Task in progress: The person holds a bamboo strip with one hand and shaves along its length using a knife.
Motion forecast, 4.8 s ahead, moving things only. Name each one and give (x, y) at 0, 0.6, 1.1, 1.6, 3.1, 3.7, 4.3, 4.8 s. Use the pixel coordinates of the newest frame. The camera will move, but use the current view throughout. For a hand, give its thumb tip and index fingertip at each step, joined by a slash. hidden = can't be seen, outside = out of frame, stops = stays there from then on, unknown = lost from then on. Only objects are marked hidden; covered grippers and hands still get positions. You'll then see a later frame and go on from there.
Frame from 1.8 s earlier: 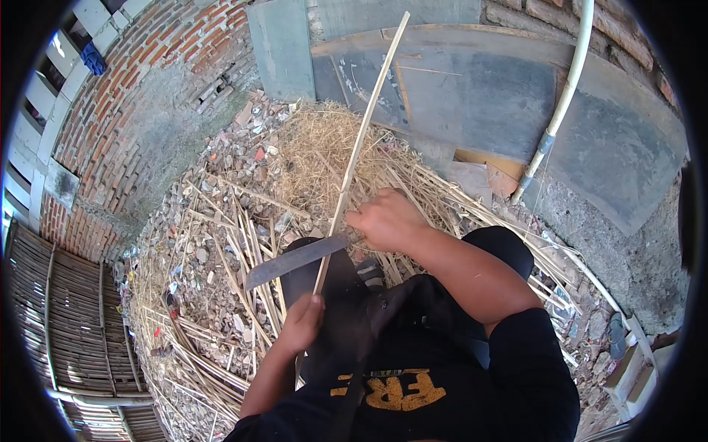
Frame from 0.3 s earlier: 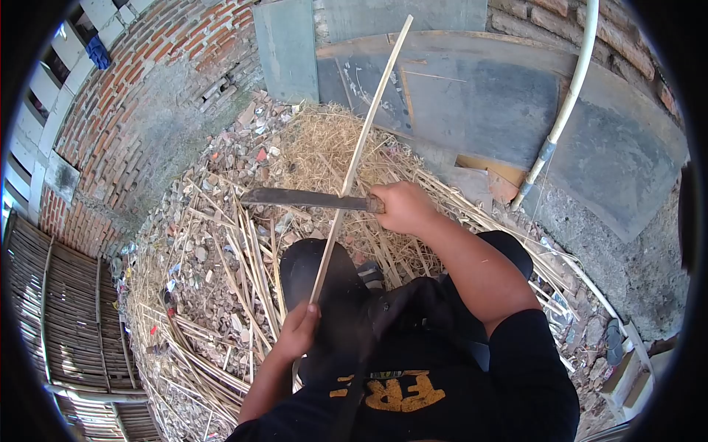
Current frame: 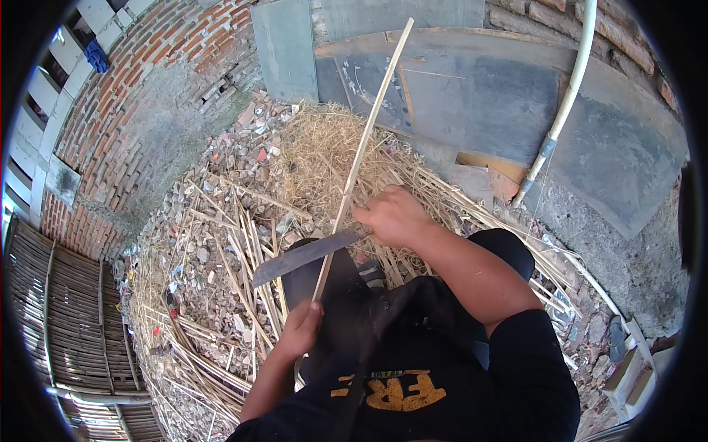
long knife with wooden handle: (313, 251) (315, 218) (322, 197) (317, 194) (324, 197) (308, 241) (322, 189) (315, 241)
right hand: (371, 229)/(370, 219) (382, 216)/(379, 207) (393, 199)/(390, 191) (383, 212)/(381, 202) (395, 200)/(394, 190) (372, 236)/(370, 222) (386, 211)/(382, 198) (379, 226)/(375, 215)

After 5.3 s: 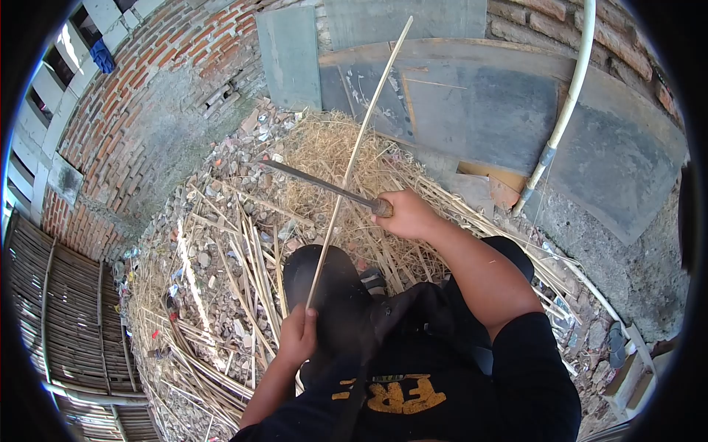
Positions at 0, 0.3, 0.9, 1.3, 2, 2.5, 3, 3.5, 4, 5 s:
long thin bamboo strip: (351, 167) (346, 170) (355, 173) (355, 170) (359, 172) (368, 173) (360, 171) (364, 171) (361, 163) (365, 176)
long knife with wooden handle: (326, 186) (314, 241) (328, 189) (315, 238) (326, 189) (319, 245) (327, 193) (328, 187) (306, 270) (336, 192)
right hand: (376, 221)/(375, 205) (380, 239)/(374, 227) (383, 217)/(384, 203) (382, 236)/(377, 224) (378, 216)/(382, 203) (387, 232)/(381, 222) (395, 213)/(393, 200) (400, 200)/(398, 189) (373, 240)/(372, 234) (405, 200)/(404, 191)

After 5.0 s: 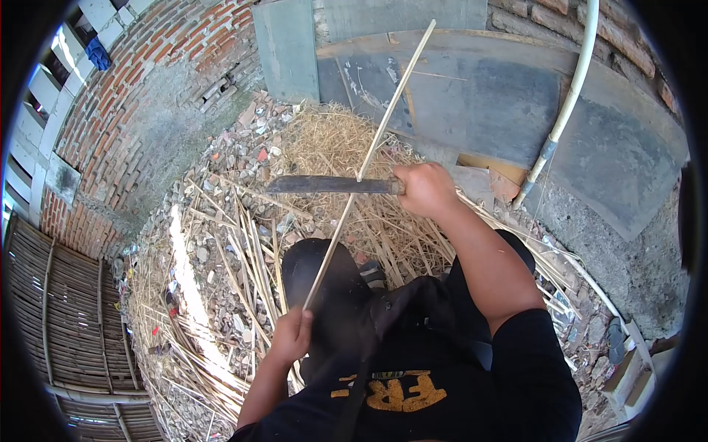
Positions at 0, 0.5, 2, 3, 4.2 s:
long thin bamboo strip: (364, 168) (363, 157) stops
long knife with wooden handle: (334, 185) (314, 238) (326, 176) (321, 200) (329, 178)
right hand: (405, 193)/(404, 183) (384, 224)/(380, 213) (401, 193)/(401, 180) (396, 199)/(393, 186) (402, 187)/(405, 177)

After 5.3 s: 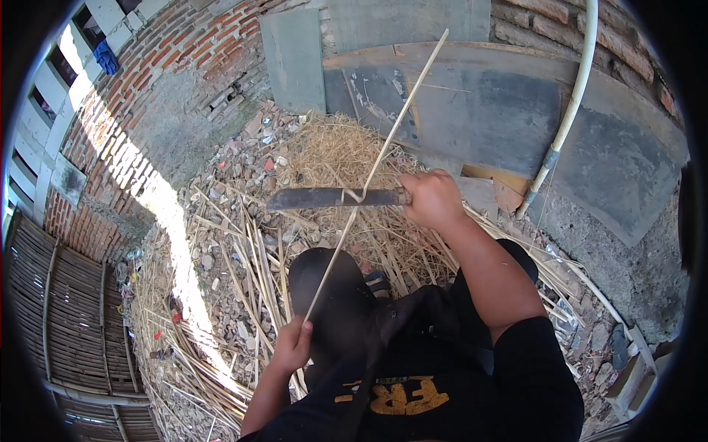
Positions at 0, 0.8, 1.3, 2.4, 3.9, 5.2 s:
long knife with wooden handle: (337, 198) (336, 213) (334, 196) (329, 201) (347, 183) (333, 226)
right hand: (406, 206)/(405, 195) (404, 213)/(401, 201) (403, 210)/(402, 197) (404, 209)/(402, 195) (417, 199)/(415, 183) (408, 215)/(404, 205)

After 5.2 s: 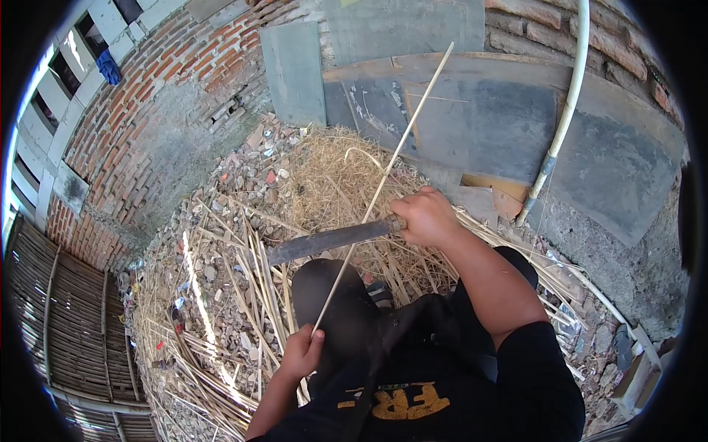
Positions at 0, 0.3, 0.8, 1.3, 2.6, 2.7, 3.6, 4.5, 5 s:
long knife with wooden handle: (335, 238) (363, 180) (342, 214) (367, 173) (339, 237) (340, 239) (348, 203) (346, 215) (355, 186)
right hand: (407, 226)/(404, 215) (426, 199)/(424, 183) (412, 215)/(410, 202) (432, 193)/(431, 177) (409, 229)/(405, 218) (406, 227)/(405, 218) (415, 212)/(412, 200) (414, 216)/(410, 207) (416, 206)/(415, 191)

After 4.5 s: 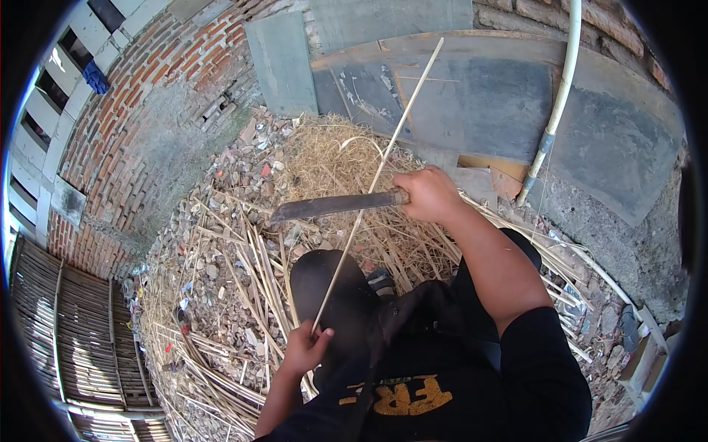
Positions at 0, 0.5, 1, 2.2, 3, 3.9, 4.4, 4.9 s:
long thin bamboo strip: (374, 182) (369, 183) (373, 181) (351, 207) (359, 211) (373, 210) (379, 207) (378, 206)
long knife with wooden handle: (340, 204) (347, 173) (340, 197) (431, 94) (342, 204) (384, 127) (370, 130) (394, 106)
left hand: (331, 330)/(318, 340) (332, 333)/(318, 342) (327, 333)/(312, 341) (282, 350)/(276, 357) (304, 338)/(295, 342) (311, 330)/(301, 345) stops
right hand: (410, 201)/(405, 192) (411, 191)/(409, 175) (411, 194)/(409, 182) (447, 143)/(453, 140) (414, 200)/(407, 188) (396, 178)/(409, 164) (377, 181)/(394, 179) (390, 168)/(399, 174)

